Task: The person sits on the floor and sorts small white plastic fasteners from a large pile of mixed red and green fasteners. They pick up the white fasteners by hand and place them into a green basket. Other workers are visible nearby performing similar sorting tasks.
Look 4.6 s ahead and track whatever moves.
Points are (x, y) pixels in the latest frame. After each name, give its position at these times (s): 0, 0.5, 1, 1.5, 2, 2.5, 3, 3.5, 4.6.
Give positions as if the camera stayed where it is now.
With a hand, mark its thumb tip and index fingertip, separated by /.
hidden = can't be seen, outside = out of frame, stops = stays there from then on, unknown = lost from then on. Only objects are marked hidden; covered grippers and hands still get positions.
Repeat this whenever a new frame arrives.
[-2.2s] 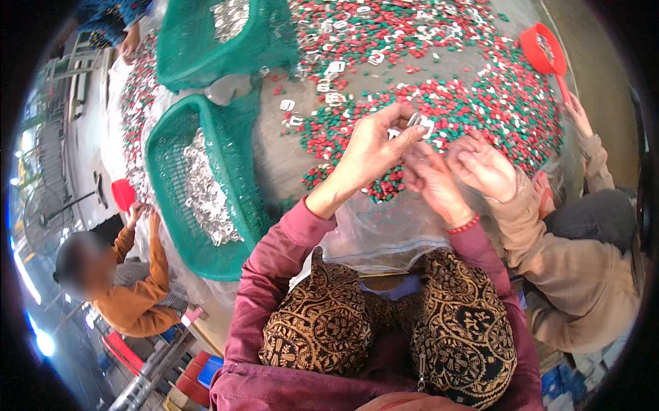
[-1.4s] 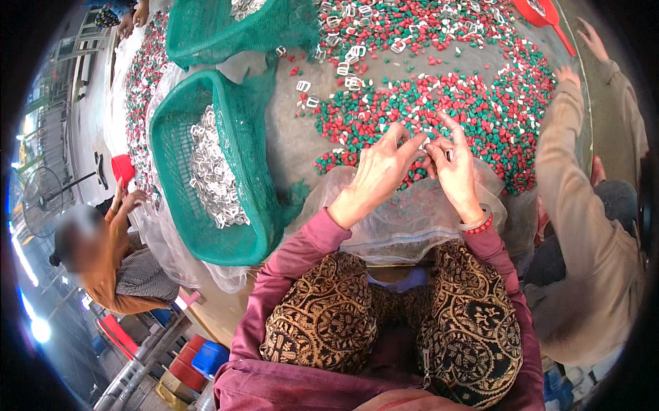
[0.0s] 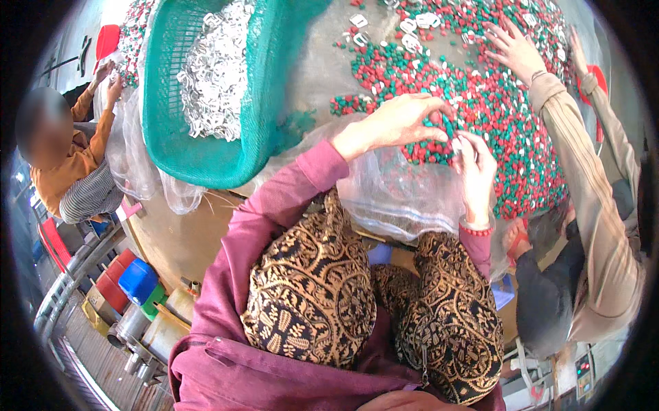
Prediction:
bunch of white buckle fasteners: (456, 146) (483, 141) hidden hidden hidden hidden hidden (456, 120) (495, 140)
white buckle fastener: (358, 21) (346, 29) (360, 41) hidden hidden hidden hidden hidden hidden
left hand: (446, 141)/(447, 114) (349, 41)/(345, 32) (356, 24)/(368, 26) (396, 78)/(402, 69) (420, 89)/(402, 77) (401, 10)/(406, 15) (431, 66)/(424, 61) (460, 128)/(482, 109) outside
right hand: (466, 144)/(461, 136) (493, 126)/(486, 122) (391, 93)/(387, 75) (476, 110)/(486, 88) (439, 129)/(426, 102) (447, 90)/(437, 68) (460, 111)/(459, 94) (466, 104)/(451, 93) (514, 127)/(507, 122)

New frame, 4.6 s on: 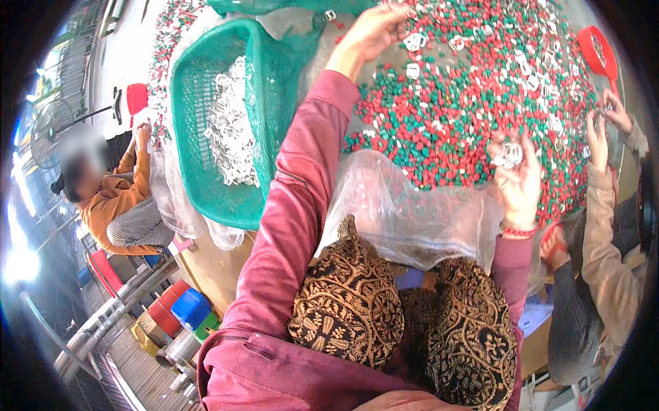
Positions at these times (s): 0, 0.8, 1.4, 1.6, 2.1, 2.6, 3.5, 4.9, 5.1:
bunch of white buckle fasteners: (507, 155) (449, 95) (495, 148) (499, 148) (399, 140) hidden hidden hidden hidden
left hand: (403, 7)/(408, 13) (387, 66)/(390, 70) (431, 98)/(420, 92) (420, 105)/(433, 113) (388, 76)/(439, 80) (204, 124)/(197, 122) (347, 32)/(341, 17) (420, 30)/(415, 16) (455, 83)/(450, 64)
right hand: (526, 137)/(516, 133) (449, 96)/(456, 86) (500, 135)/(493, 134) (509, 146)/(498, 126) (372, 176)/(364, 155) (394, 282)/(373, 240) (565, 198)/(572, 169) (586, 223)/(589, 210) (577, 213)/(578, 197)

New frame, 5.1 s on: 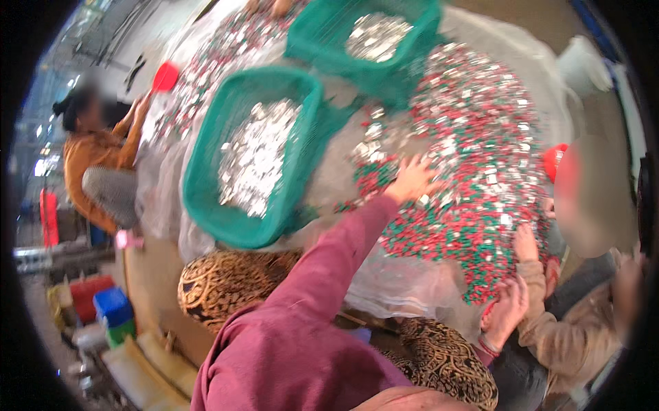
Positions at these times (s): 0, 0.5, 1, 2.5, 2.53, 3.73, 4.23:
left hand: (438, 185)/(439, 170) (421, 214)/(437, 212) (419, 221)/(425, 195) (439, 245)/(446, 236) (440, 248)/(447, 240) (271, 132)/(265, 130) (434, 237)/(444, 223)
right hand: (515, 284)/(517, 274) (437, 237)/(448, 213) (450, 234)/(462, 213) (466, 239)/(460, 243) (466, 241)/(460, 245) (420, 234)/(411, 219) (450, 231)/(447, 222)

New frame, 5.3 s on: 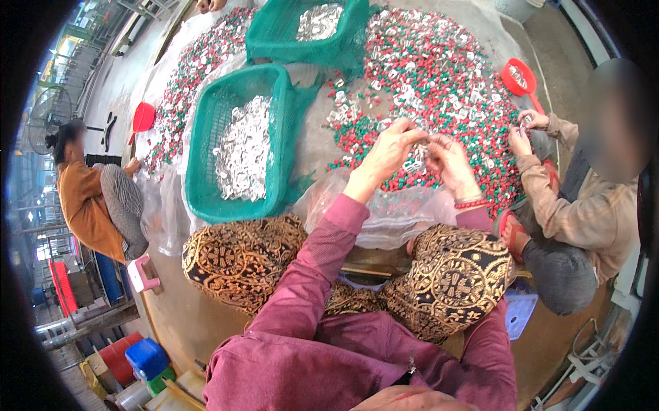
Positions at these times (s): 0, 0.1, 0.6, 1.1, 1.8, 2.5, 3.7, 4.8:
bunch of white buckle fasteners: (431, 139) (430, 139) (424, 142) (433, 151) (425, 140) (421, 159) (432, 161) (421, 160)
left hand: (412, 140)/(422, 136) (408, 135)/(413, 129) (412, 138)/(414, 132) (423, 151)/(424, 146) (419, 138)/(419, 129) (411, 151)/(416, 147) (421, 152)/(424, 144) (411, 169)/(417, 166)
right hand: (431, 143)/(425, 141) (424, 150)/(418, 147) (432, 144)/(428, 141) (433, 147)/(428, 143) (434, 141)/(425, 140) (428, 152)/(423, 152) (435, 148)/(428, 153) (433, 156)/(429, 148)

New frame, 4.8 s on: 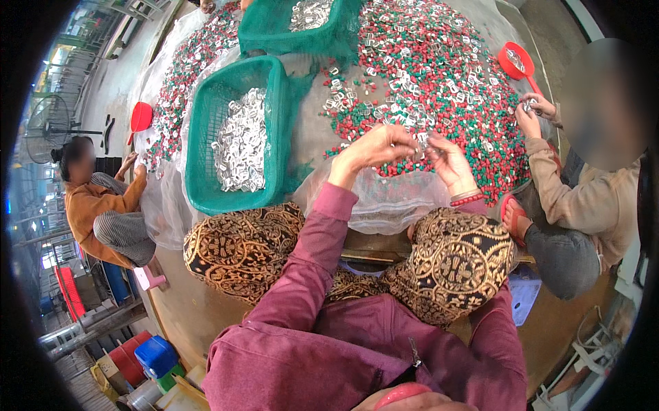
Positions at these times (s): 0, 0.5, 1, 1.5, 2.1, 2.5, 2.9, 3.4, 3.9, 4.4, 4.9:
bunch of white buckle fasteners: (422, 144) (425, 140) (432, 150) (431, 145) (469, 156) (426, 142) (442, 158) (437, 152) (443, 151) (456, 166) (436, 159)
left hand: (412, 153)/(418, 150) (391, 149)/(381, 143) (383, 125)/(395, 131) (408, 154)/(405, 150) (411, 121)/(409, 118) (400, 130)/(395, 128) (401, 129)/(399, 126) (419, 134)/(415, 134) (419, 143)/(419, 140) (427, 129)/(420, 131) (394, 106)/(394, 115)
right hand: (435, 140)/(431, 132) (418, 148)/(425, 141) (435, 140)/(430, 128) (434, 151)/(434, 149) (468, 146)/(460, 136) (431, 148)/(429, 137) (439, 144)/(435, 142) (432, 139)/(424, 137) (444, 137)/(439, 134) (454, 153)/(446, 141) (432, 143)/(430, 149)

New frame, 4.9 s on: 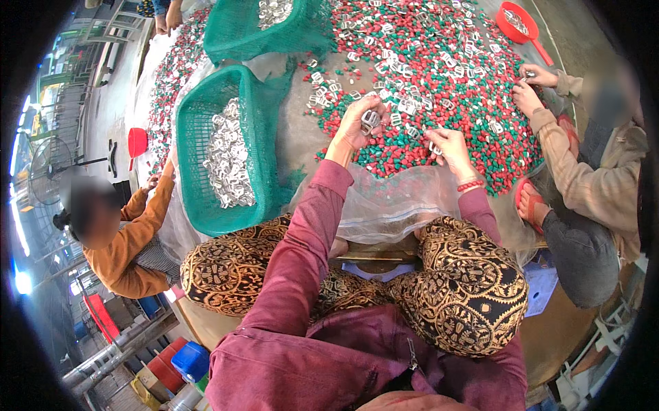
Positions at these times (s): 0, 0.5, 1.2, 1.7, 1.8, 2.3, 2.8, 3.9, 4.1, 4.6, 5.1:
bunch of white buckle fasteners: (436, 149) (429, 141) (361, 107) hidden hidden hidden hidden hidden hidden hidden hidden
left hand: (378, 98)/(379, 108) (403, 119)/(395, 114) (333, 98)/(344, 87) (143, 182)/(140, 155) (132, 310)/(130, 299) outside (124, 384)/(64, 327) (203, 84)/(147, 34) (375, 108)/outside (484, 26)/outside (367, 117)/(377, 104)
right hand: (429, 131)/(428, 137) (427, 131)/(426, 132) (378, 117)/(357, 104) (390, 49)/(357, 34) (365, 105)/(345, 76) (398, 157)/(374, 132) (469, 86)/(451, 59) (386, 124)/(377, 115) (325, 140)/(330, 129) (362, 180)/(360, 172) (424, 102)/(395, 78)

